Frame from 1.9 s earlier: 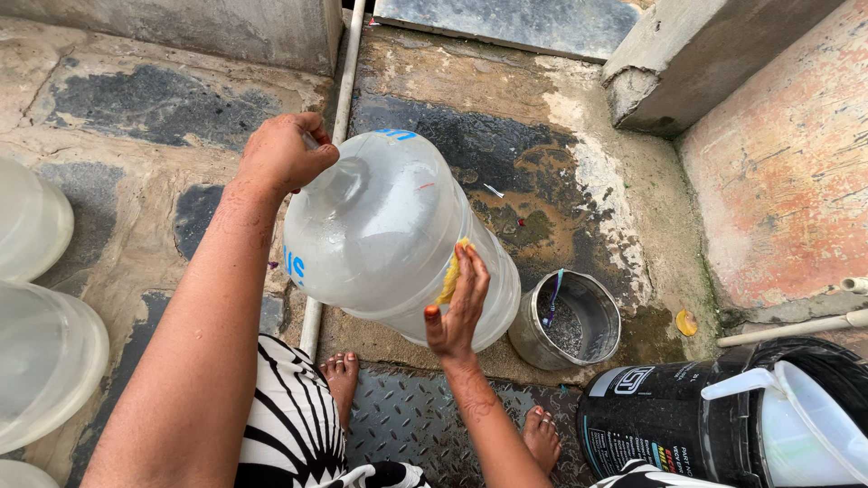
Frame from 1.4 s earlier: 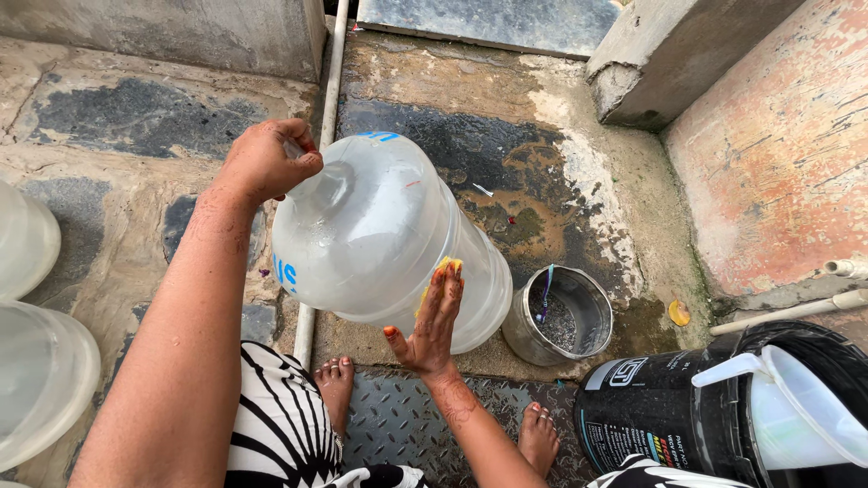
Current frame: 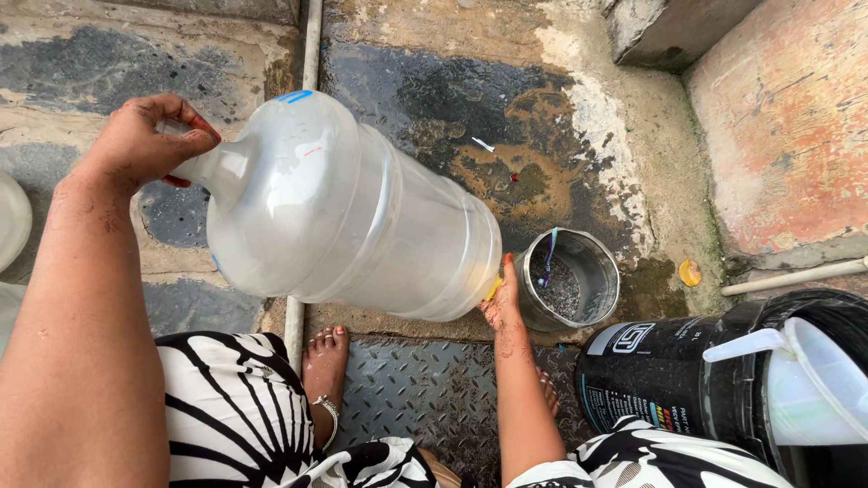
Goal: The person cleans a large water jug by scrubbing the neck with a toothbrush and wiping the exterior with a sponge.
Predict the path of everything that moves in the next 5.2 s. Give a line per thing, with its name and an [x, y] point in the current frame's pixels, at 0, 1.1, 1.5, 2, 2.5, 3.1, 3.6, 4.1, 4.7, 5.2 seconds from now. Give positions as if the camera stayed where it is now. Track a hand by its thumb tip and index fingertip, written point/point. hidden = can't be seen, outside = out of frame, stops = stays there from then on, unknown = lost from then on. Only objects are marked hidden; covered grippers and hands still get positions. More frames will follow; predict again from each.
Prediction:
yellow sponge: [494, 287] [493, 251] [454, 226] [413, 214] [491, 256] [476, 242] [503, 282] [412, 214] [458, 233] [467, 270]
left hand: [215, 140]/[207, 136] [209, 137]/[182, 136] [212, 130]/[181, 130] [247, 145]/[206, 111] [245, 147]/[197, 113] [251, 140]/[186, 94] [248, 139]/[184, 108] [266, 133]/[181, 74] [265, 133]/[216, 100] [266, 131]/[222, 95]
right hand: [514, 253]/[483, 259] [483, 243]/[504, 240] [442, 250]/[461, 208] [406, 279]/[420, 197] [472, 275]/[503, 241] [452, 263]/[488, 227] [535, 262]/[505, 256] [410, 257]/[427, 204] [438, 260]/[471, 217] [439, 284]/[485, 251]

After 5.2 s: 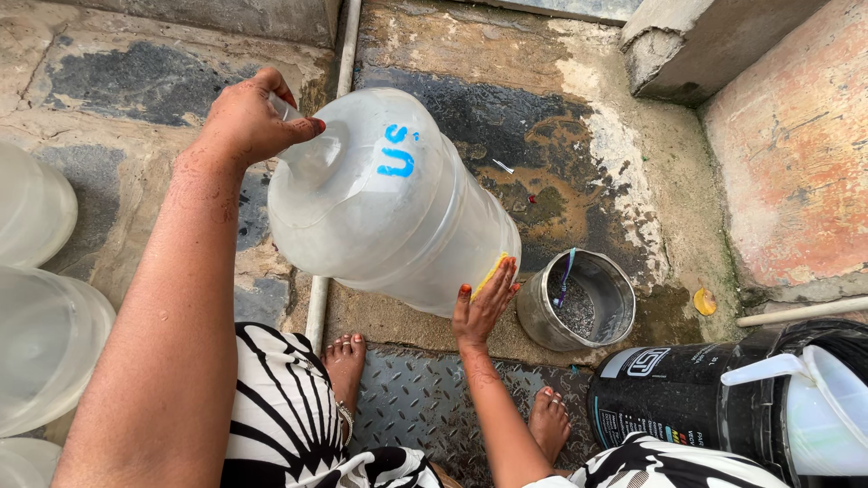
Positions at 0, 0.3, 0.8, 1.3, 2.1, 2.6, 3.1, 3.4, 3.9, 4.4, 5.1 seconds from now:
yellow sponge: [491, 274] [430, 264] [453, 144] [419, 156] [355, 217] [508, 246] [445, 255] [507, 268] [508, 285] [494, 252] [496, 301]
left hand: [323, 137]/[286, 104] [331, 137]/[299, 103] [341, 134]/[307, 103] [349, 136]/[320, 104] [350, 133]/[323, 99] [343, 132]/[314, 102] [345, 120]/[314, 96] [337, 119]/[309, 97] [313, 104]/[267, 79] [301, 108]/[270, 99] [303, 108]/[286, 102]
right hand: [464, 284]/[508, 258] [397, 303]/[452, 246] [462, 172]/[466, 130] [397, 188]/[432, 125] [299, 302]/[324, 220] [499, 260]/[518, 227] [414, 286]/[464, 237] [512, 269]/[516, 259] [541, 260]/[503, 264] [478, 258]/[505, 245] [510, 277]/[507, 275]

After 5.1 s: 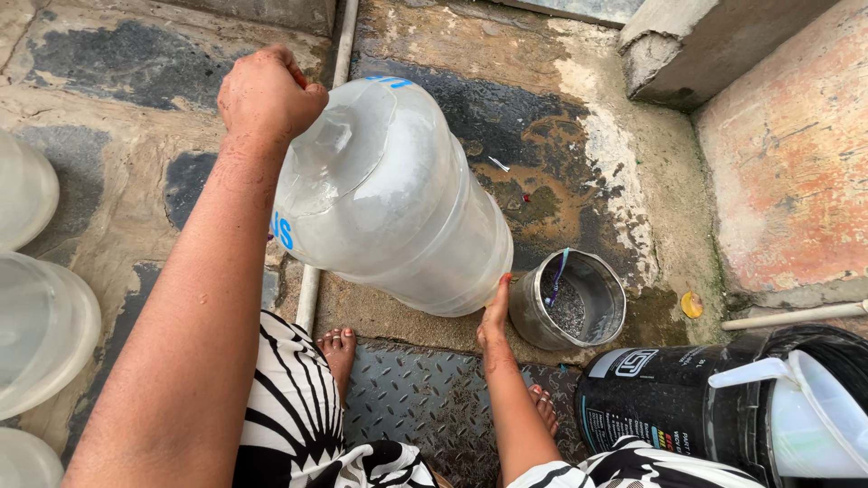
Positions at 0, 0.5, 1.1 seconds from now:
yellow sponge: [492, 297] [481, 275] [454, 223]
left hand: [312, 94]/[295, 87] [328, 98]/[297, 83] [367, 109]/[333, 78]
right hand: [508, 274]/[503, 272] [516, 261]/[498, 262] [412, 259]/[468, 209]

